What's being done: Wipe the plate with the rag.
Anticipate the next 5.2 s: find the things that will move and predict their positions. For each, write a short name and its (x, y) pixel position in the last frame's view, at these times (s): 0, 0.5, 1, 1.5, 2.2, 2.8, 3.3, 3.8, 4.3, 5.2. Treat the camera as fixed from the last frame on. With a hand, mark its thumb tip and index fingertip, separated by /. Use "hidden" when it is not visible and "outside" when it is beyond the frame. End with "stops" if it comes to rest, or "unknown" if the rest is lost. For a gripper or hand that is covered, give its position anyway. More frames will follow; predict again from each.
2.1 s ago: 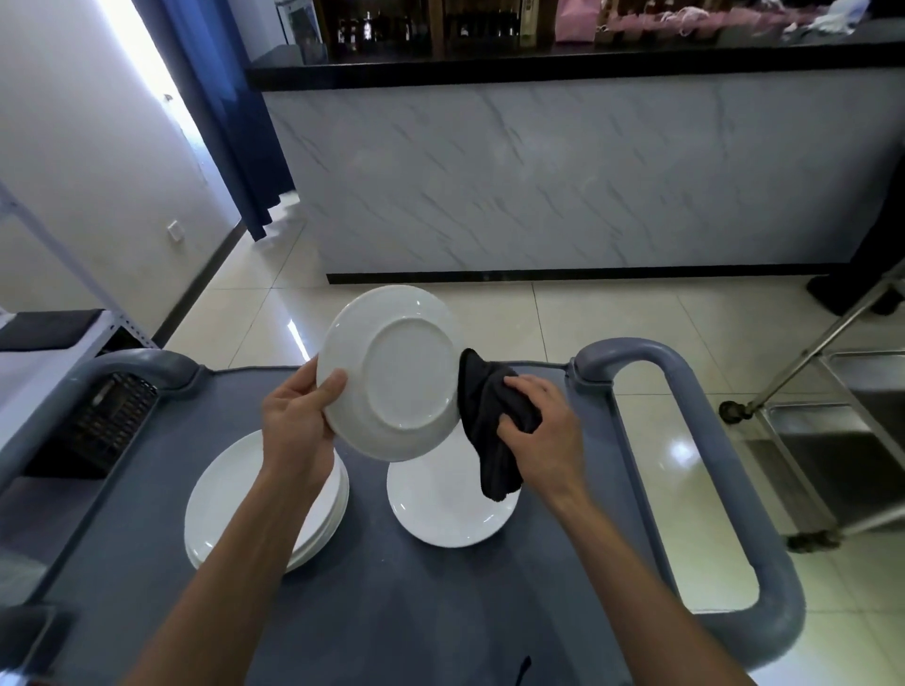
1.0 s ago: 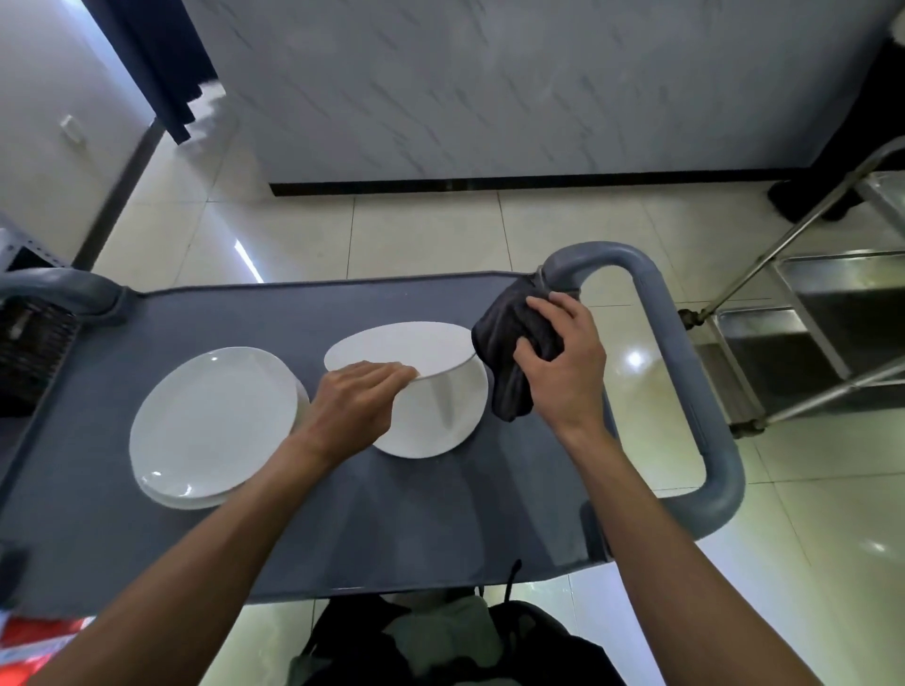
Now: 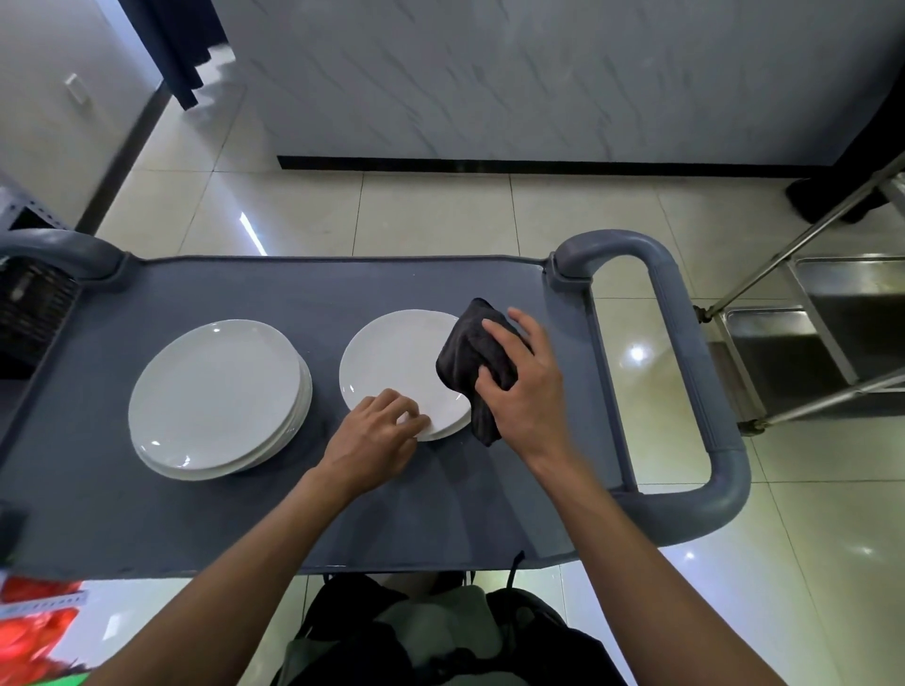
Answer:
dark rag: (475, 361) (469, 375) (418, 361) (264, 345) (187, 387) (183, 390) (185, 391) (184, 387) (172, 393) (143, 384)
white plate: (215, 393) (215, 393) (215, 393) (215, 393) (222, 392) (198, 392) (217, 393) (210, 392) (199, 398) (187, 400)
left hand: (407, 436)/(419, 425) (409, 444)/(425, 429) (360, 399)/(364, 387) (180, 383)/(174, 361) (156, 403)/(151, 389) (129, 380)/(129, 372) (144, 397)/(146, 386) (141, 398)/(140, 395) (136, 398)/(147, 391) (122, 432)/(151, 398)
right hand: (485, 368)/(488, 323) (477, 383)/(478, 342) (430, 370)/(427, 328) (278, 350)/(269, 304) (196, 384)/(196, 348) (194, 418)/(196, 355) (197, 416)/(200, 355) (195, 417)/(198, 356) (183, 420)/(186, 360) (154, 411)/(140, 363)

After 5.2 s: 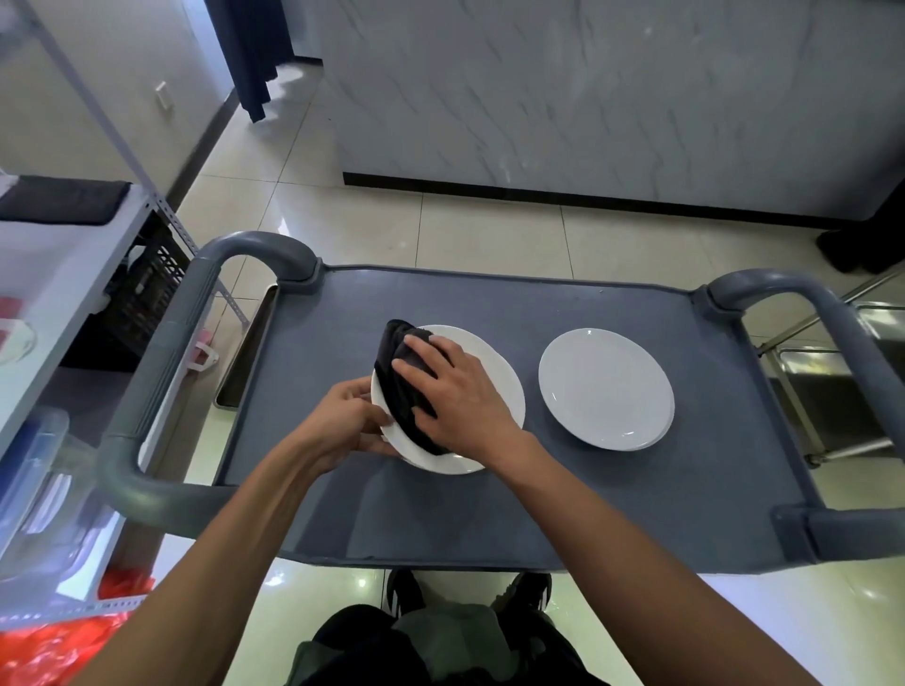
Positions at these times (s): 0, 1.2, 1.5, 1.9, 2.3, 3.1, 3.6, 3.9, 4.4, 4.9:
dark rag: (406, 382) (503, 362) (488, 379) (542, 367) (553, 327) (471, 350) (491, 363) (467, 370) (533, 329) (484, 306)
white plate: (448, 399) (468, 359) (490, 343) (485, 348) (495, 363) (491, 350) (491, 323) (479, 320) (474, 331) (499, 363)
left hand: (385, 425)/(411, 395) (425, 398)/(439, 362) (442, 382)/(455, 338) (439, 383)/(449, 330) (437, 391)/(458, 338) (439, 382)/(452, 328) (445, 370)/(451, 309) (429, 366)/(435, 309) (419, 371)/(435, 317) (440, 381)/(461, 328)
right hand: (417, 407)/(401, 363) (494, 394)/(496, 350) (480, 412)/(483, 367) (544, 396)/(542, 356) (557, 345)/(559, 297) (489, 385)/(469, 336) (498, 393)/(497, 338) (488, 410)/(477, 358) (546, 358)/(545, 306) (488, 319)/(483, 265)

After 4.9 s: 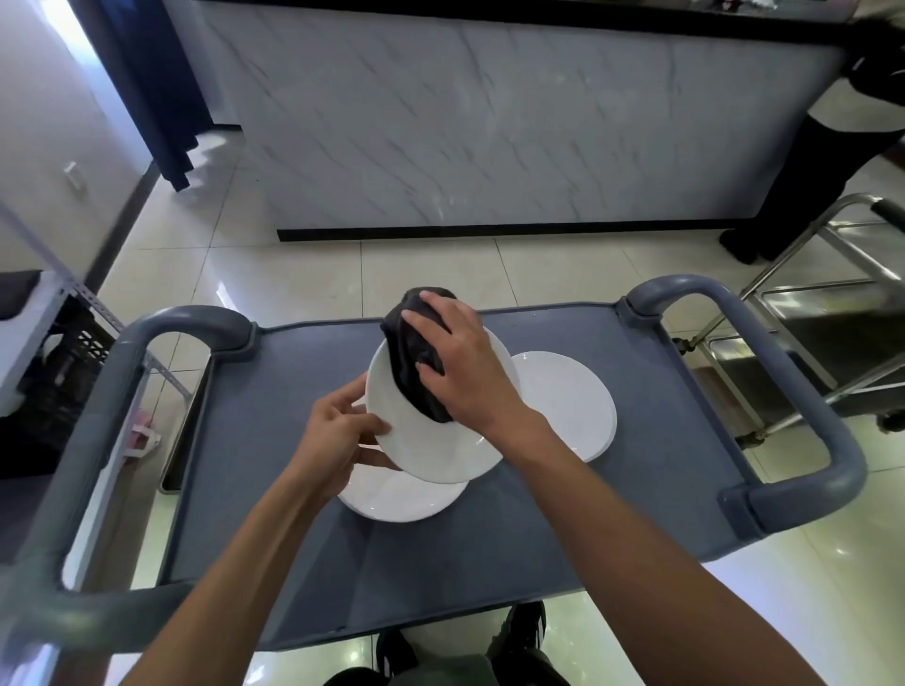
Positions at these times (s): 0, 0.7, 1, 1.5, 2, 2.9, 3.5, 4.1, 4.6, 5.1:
dark rag: (417, 351) (439, 347) (460, 357) (443, 380) (434, 361) (469, 358) (489, 352) (498, 366) (503, 404) (500, 413)
white plate: (441, 403) (427, 389) (414, 368) (411, 357) (424, 380) (445, 376) (456, 369) (456, 371) (457, 377) (421, 352)
left hand: (385, 431)/(399, 375) (377, 428)/(380, 372) (371, 416)/(372, 360) (370, 410)/(370, 357) (376, 425)/(379, 369) (364, 365)/(408, 387) (410, 361)/(439, 397) (421, 381)/(439, 373) (408, 375)/(416, 367) (379, 364)/(377, 342)
right hand: (423, 362)/(411, 313) (450, 357)/(443, 310) (463, 372)/(471, 325) (437, 412)/(456, 349) (436, 389)/(447, 329) (457, 394)/(509, 300) (491, 382)/(515, 309) (497, 381)/(516, 336) (502, 409)/(510, 369) (513, 425)/(509, 378)

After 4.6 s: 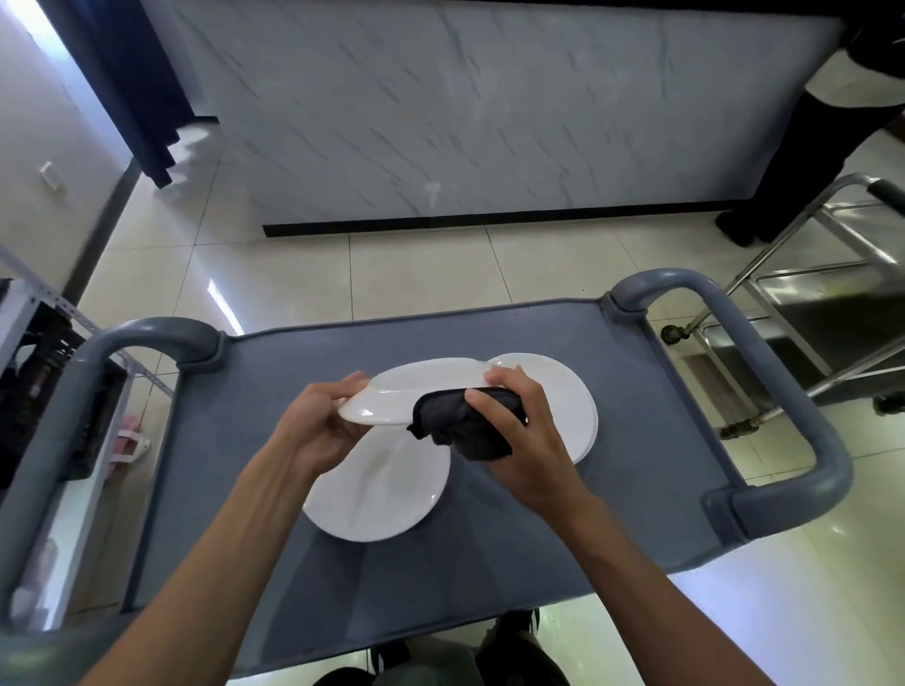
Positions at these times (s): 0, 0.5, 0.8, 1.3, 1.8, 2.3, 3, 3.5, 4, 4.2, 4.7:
dark rag: (467, 420) (465, 429) (444, 411) (427, 397) (433, 411) (427, 389) (394, 380) (457, 385) (407, 409) (392, 418) (447, 407)
white plate: (421, 392) (386, 364) (385, 374) (415, 404) (413, 412) (413, 419) (410, 431) (385, 399) (369, 376) (373, 377) (379, 381)
left hand: (371, 390)/(380, 380) (340, 379)/(340, 355) (348, 384)/(339, 351) (381, 409)/(379, 371) (378, 416)/(374, 377) (386, 429)/(386, 381) (378, 432)/(382, 386) (345, 406)/(345, 371) (338, 393)/(333, 360) stops
right hand: (468, 425)/(472, 385) (481, 439)/(472, 393) (460, 425)/(456, 361) (437, 395)/(441, 339) (430, 434)/(445, 372) (432, 398)/(431, 341) (411, 386)/(392, 337) (466, 382)/(476, 344) (407, 423)/(425, 368) (369, 452)/(394, 369) (442, 440)/(450, 373)

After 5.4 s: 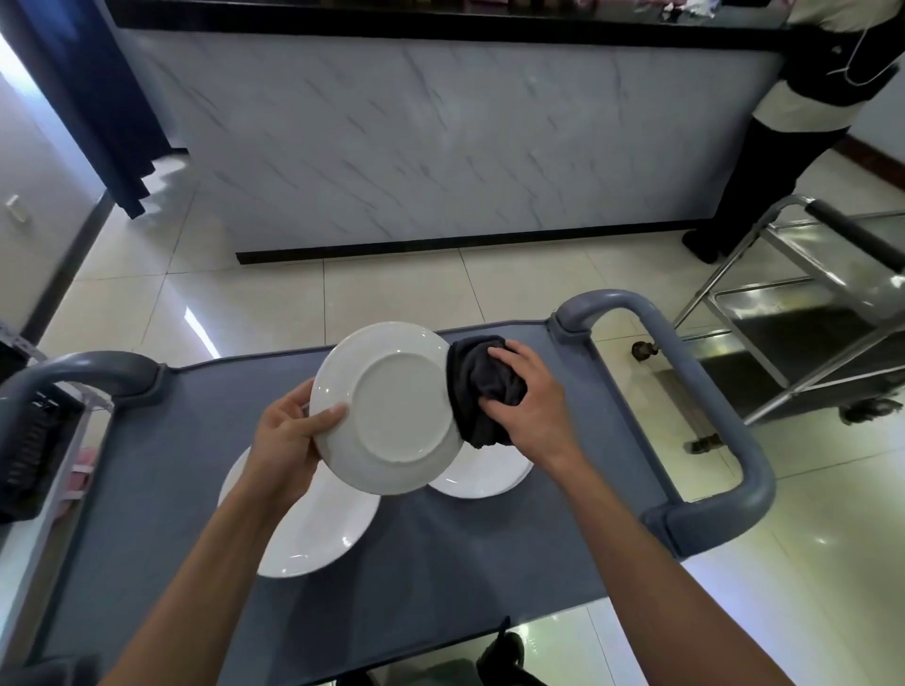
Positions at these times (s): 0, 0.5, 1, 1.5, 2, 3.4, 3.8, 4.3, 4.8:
dark rag: (484, 389) (561, 374) (587, 401) (568, 419) (556, 437) (424, 456) (351, 477) (277, 495) (277, 497)
white plate: (387, 407) (458, 374) (468, 396) (461, 420) (462, 431) (483, 429) stops
left hand: (346, 408)/(349, 374) (447, 386)/(459, 365) (464, 430)/(497, 410) (483, 468)/(497, 448) (485, 485)/(493, 465) (355, 487)/(353, 478) (275, 509)/(261, 513) (237, 512)/(221, 512) (237, 506)/(226, 517)
right hand: (485, 403)/(488, 353) (563, 388)/(570, 338) (591, 412)/(595, 365) (572, 432)/(574, 386) (562, 449)/(561, 405) (434, 470)/(426, 421) (363, 490)/(351, 440) (291, 507)/(276, 458) (291, 515)/(274, 469)

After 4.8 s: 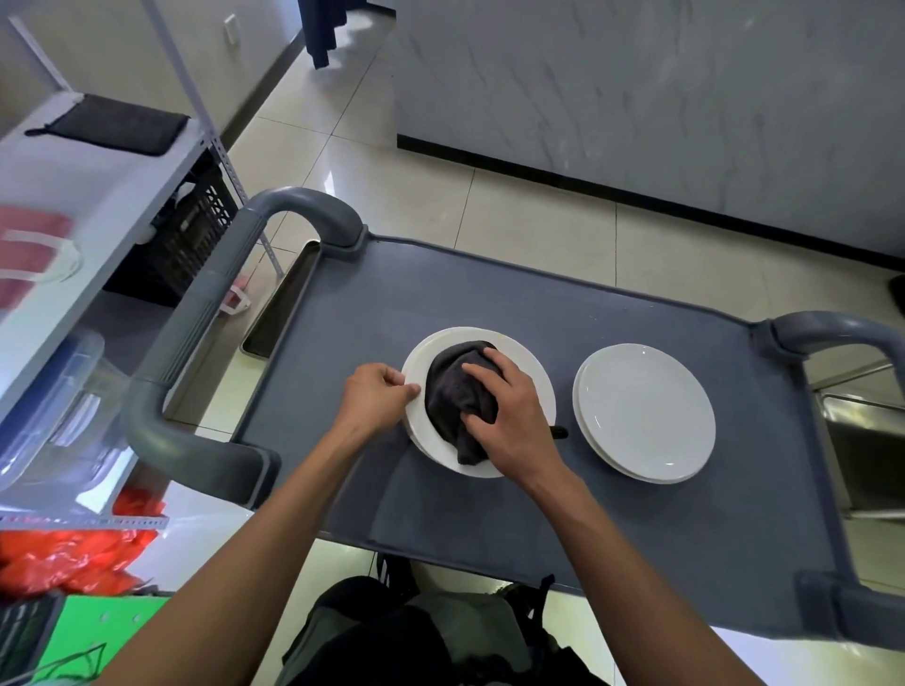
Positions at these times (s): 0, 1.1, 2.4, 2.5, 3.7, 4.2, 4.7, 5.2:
dark rag: (461, 396) (473, 399) (555, 323) (560, 329) (578, 349) (560, 309) (496, 347) (506, 374)
white plate: (478, 400) (486, 405) (508, 347) (506, 341) (501, 322) (524, 357) (513, 357) (516, 347)
left hand: (414, 387)/(405, 393) (429, 407)/(449, 390) (457, 389)/(470, 353) (458, 385)/(470, 350) (450, 350)/(460, 320) (467, 380)/(483, 342) (459, 383)/(478, 343) (457, 384)/(479, 341)
right hand: (470, 418)/(465, 369) (481, 422)/(480, 372) (562, 344)/(558, 296) (566, 351)/(566, 302) (584, 366)/(587, 326) (566, 314)/(571, 266) (516, 370)/(510, 307) (527, 394)/(514, 346)

